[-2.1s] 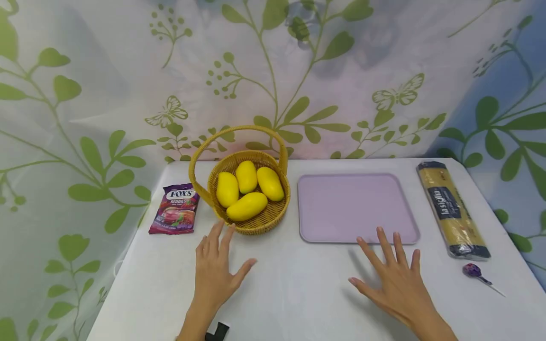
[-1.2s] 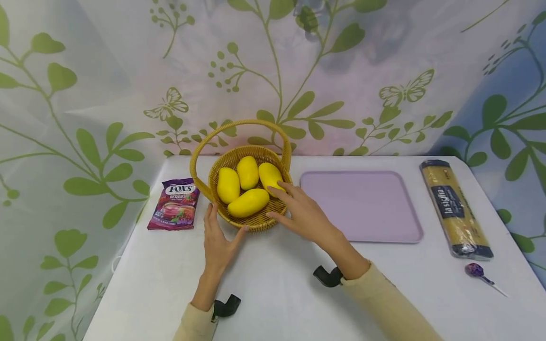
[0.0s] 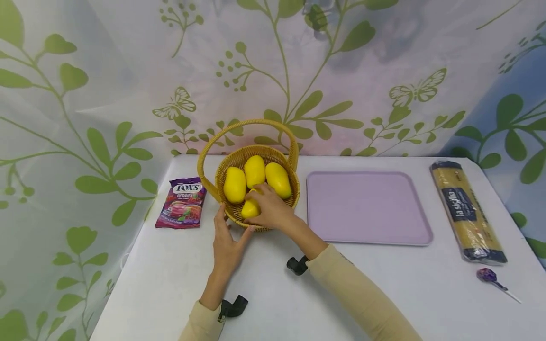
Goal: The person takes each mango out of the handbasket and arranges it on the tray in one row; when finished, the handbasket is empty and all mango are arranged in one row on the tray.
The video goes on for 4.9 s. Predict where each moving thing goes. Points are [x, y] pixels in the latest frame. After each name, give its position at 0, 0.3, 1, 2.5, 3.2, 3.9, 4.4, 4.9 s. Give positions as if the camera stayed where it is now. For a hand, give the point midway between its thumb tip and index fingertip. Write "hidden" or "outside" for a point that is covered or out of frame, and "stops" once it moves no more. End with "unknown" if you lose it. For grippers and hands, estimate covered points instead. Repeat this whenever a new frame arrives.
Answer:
yellow mango: [253, 204] [254, 204] [287, 191] [322, 195] stops
yellow mango: [278, 180] [278, 180] [278, 180] [278, 180] [278, 180] [270, 189] stops
right hand: [249, 211] [250, 210] [286, 204] [321, 207] [306, 196] [263, 192] stops

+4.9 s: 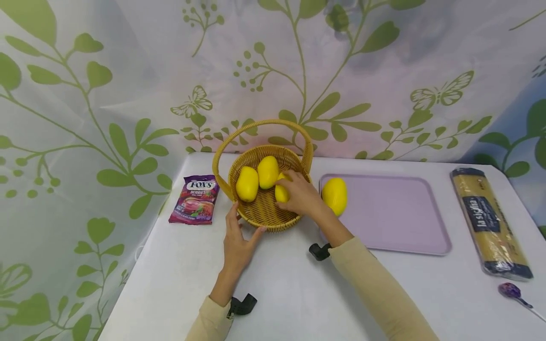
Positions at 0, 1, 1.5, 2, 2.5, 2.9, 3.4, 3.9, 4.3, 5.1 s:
yellow mango: [282, 189] [281, 186] [284, 184] [300, 180] [337, 183] [356, 193] [362, 199] stops
right hand: [279, 194] [278, 191] [279, 191] [296, 189] [335, 192] [354, 199] [359, 205] [357, 207] [356, 206] [343, 199]

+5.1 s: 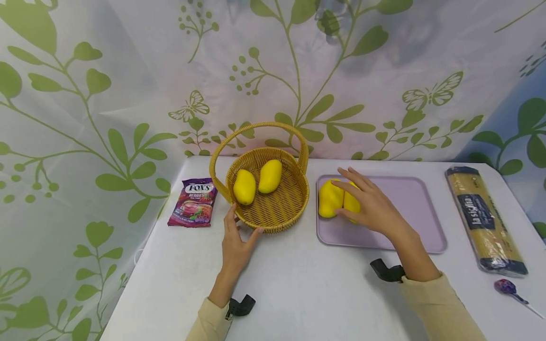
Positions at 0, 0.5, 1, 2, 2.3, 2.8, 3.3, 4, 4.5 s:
right hand: [339, 199] [296, 203] [275, 195] [265, 187] [265, 194] [265, 196] [265, 195] [266, 192] [265, 189]

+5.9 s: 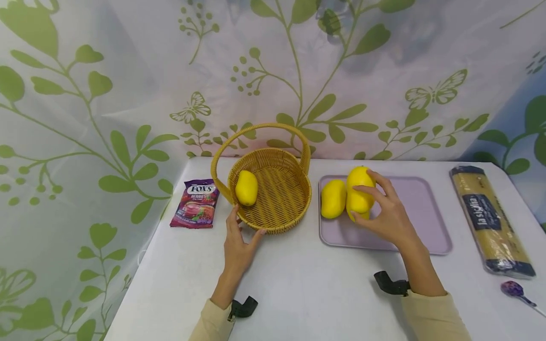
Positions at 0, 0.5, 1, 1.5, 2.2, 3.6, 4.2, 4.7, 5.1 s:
yellow mango: [360, 189] [382, 192] [385, 199] stops
right hand: [361, 203] [382, 202] [385, 209] [384, 211] [385, 207] [327, 222] [263, 198] [244, 196] [245, 203]

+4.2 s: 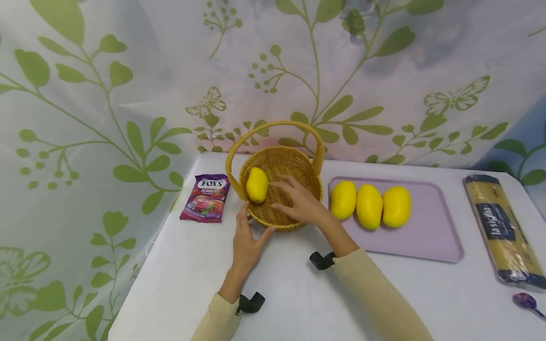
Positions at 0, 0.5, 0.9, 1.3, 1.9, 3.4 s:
yellow mango: [257, 185] [256, 184] [257, 189] [257, 188] [287, 186] [434, 202]
right hand: [276, 196] [255, 194] [256, 200] [258, 198] [289, 199] [434, 214]

